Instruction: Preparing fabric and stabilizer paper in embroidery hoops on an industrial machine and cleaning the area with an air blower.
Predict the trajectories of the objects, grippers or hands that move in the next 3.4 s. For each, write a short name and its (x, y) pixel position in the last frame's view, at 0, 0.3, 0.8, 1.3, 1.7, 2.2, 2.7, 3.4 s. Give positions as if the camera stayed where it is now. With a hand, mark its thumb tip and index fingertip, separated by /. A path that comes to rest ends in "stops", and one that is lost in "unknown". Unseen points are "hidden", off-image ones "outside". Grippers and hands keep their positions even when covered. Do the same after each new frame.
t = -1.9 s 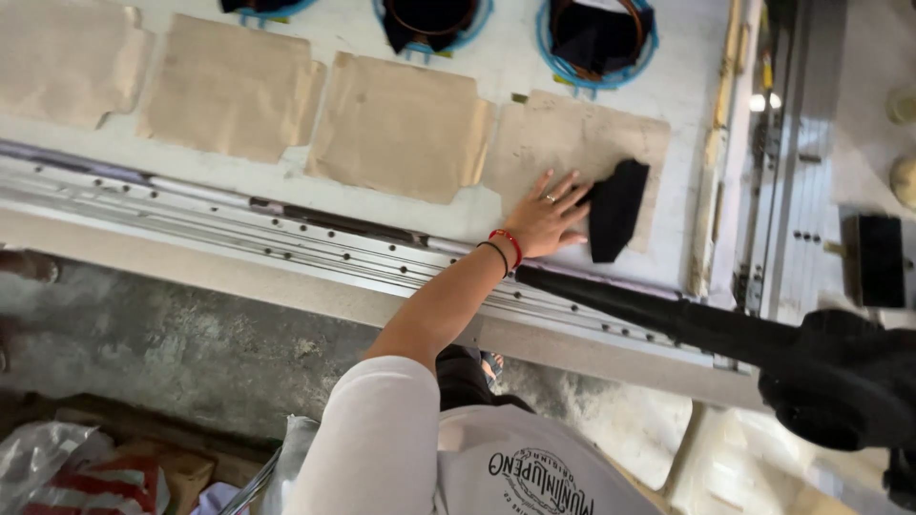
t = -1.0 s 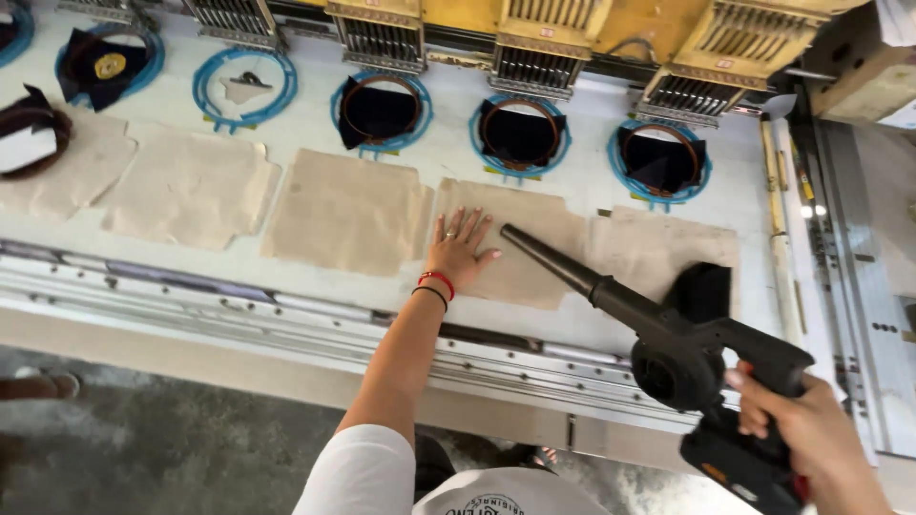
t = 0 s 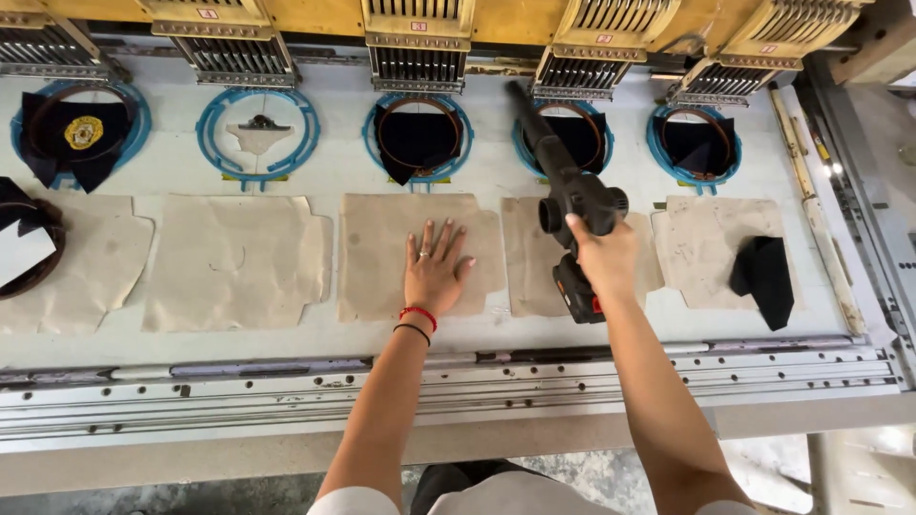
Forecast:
black cordless air blower: (580, 200) (553, 202) (606, 345) (586, 385) (424, 387) (344, 283) (242, 293) (85, 219)
left hand: (473, 259)/(464, 232) (472, 259)/(463, 231) (438, 259)/(433, 240) (355, 271)/(356, 243) (242, 264)/(231, 230) (220, 252)/(223, 222) (207, 274)/(199, 247) outside
right hand: (573, 219)/(583, 232) (575, 202)/(582, 209) (638, 347)/(652, 364) (634, 396)/(635, 388) (462, 394)/(475, 410) (356, 305)/(365, 337) (250, 314)/(274, 325) (80, 249)/(109, 247)

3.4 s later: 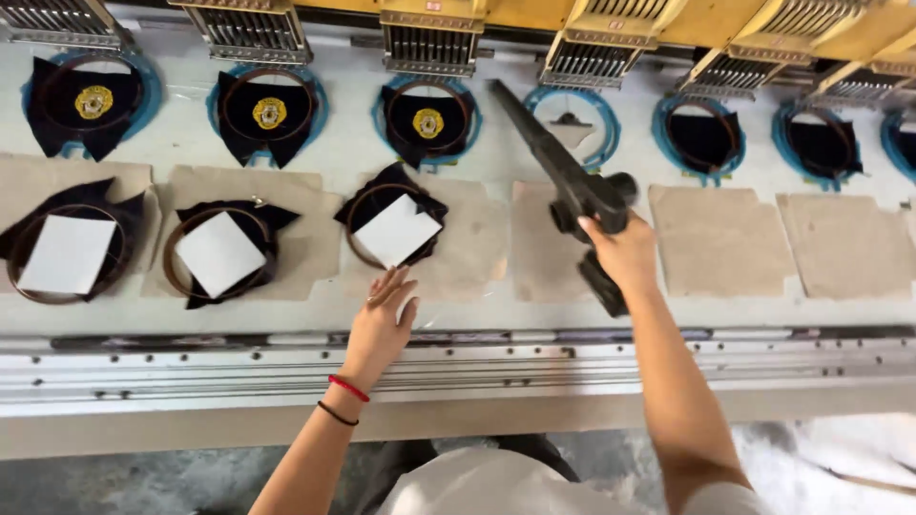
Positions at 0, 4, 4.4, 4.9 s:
black cordless air blower: (587, 197) (771, 292) (666, 270) (652, 272)
left hand: (417, 297)/(418, 282) (392, 292)/(406, 278) (415, 154)/(397, 114) (417, 147)/(421, 135)
right hand: (587, 223)/(600, 222) (740, 308)/(781, 297) (596, 289)/(631, 270) (668, 265)/(654, 301)

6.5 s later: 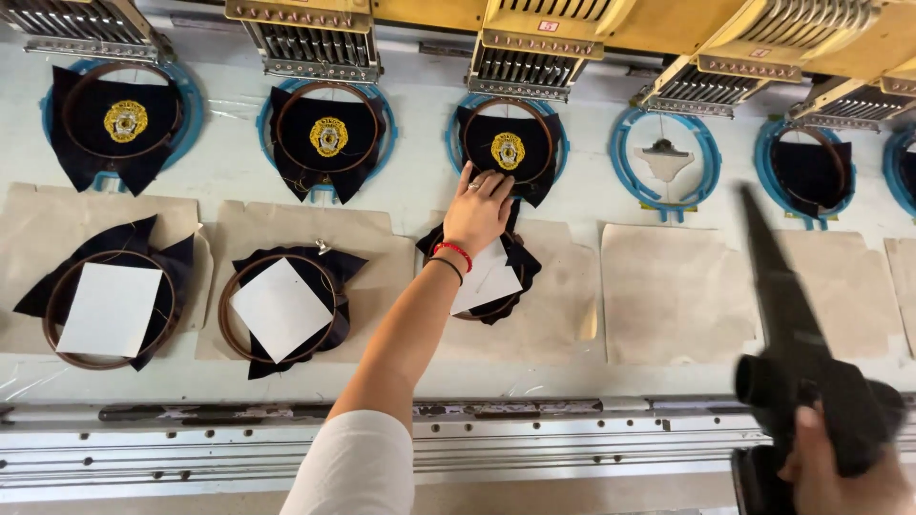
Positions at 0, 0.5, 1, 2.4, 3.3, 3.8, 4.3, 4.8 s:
black cordless air blower: (801, 393) (725, 345) stops
brown hoop with badge-embroidered dark fabric: (507, 147) (517, 169) (548, 205) (577, 368) stops
white stabilizer paper square: (487, 280) (487, 280) (487, 280) (534, 271) (565, 288) (596, 214) (510, 141) (516, 133)
left hand: (510, 197)/(512, 177) (517, 208)/(526, 188) (504, 184)/(502, 192) (473, 228)/(464, 218) (496, 158)/(510, 159) (487, 206)/(491, 210) (468, 330)/(459, 336) (439, 292)/(415, 280)
right hand: (808, 411)/(808, 426) (630, 306)/(671, 294) (576, 211)/(574, 200) (542, 259)/(537, 239) (577, 283)/(588, 276) (613, 212)/(622, 199) (534, 144)/(530, 125) (509, 209)/(507, 208)

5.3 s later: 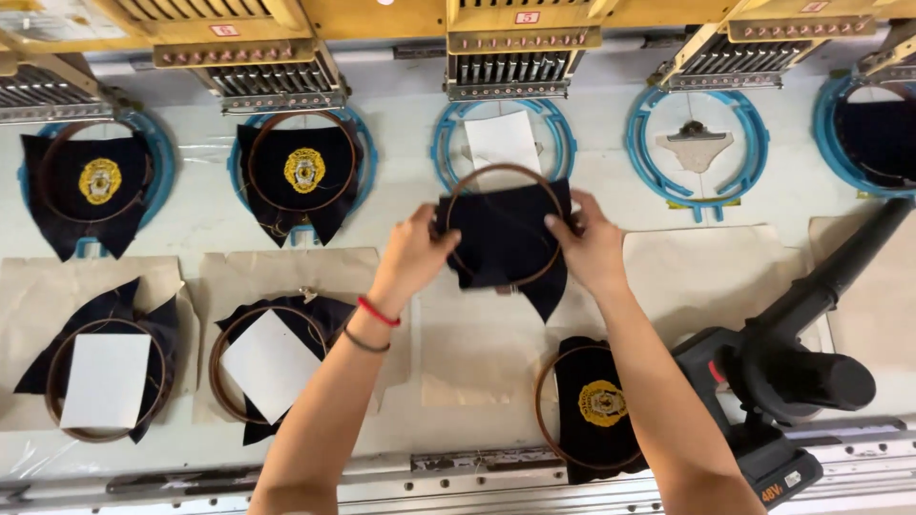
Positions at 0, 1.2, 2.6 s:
brown hoop with plain dark fabric: (504, 230) (505, 153) (510, 179)
left hand: (456, 236)/(441, 224) (439, 142)/(446, 138) (501, 415)/(508, 425)
right hand: (551, 218)/(568, 195) (547, 133)/(562, 120) unknown

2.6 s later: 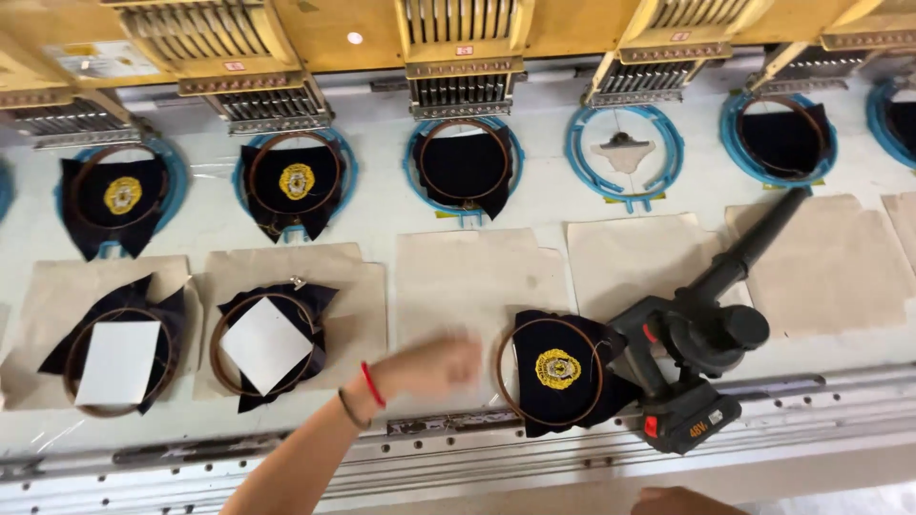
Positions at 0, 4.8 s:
left hand: (464, 364)/(469, 372) (234, 413)/(219, 373)

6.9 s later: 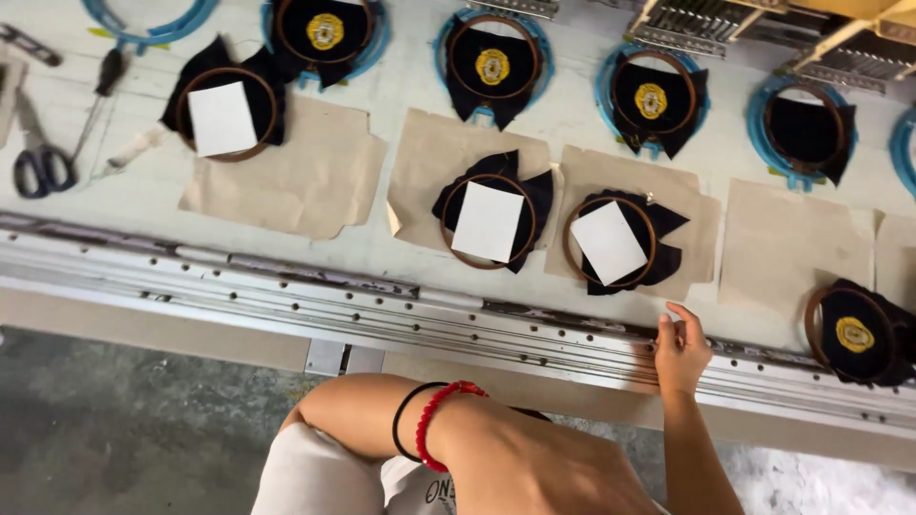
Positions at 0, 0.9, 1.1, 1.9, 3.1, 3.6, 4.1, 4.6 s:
left hand: (579, 498)/(670, 437) (492, 432)/(530, 389) (345, 382)/(358, 349) outside outside outside outside outside
right hand: (666, 314)/(667, 305) (673, 281)/(653, 306) (513, 221)/(514, 232) outside outside outside outside outside

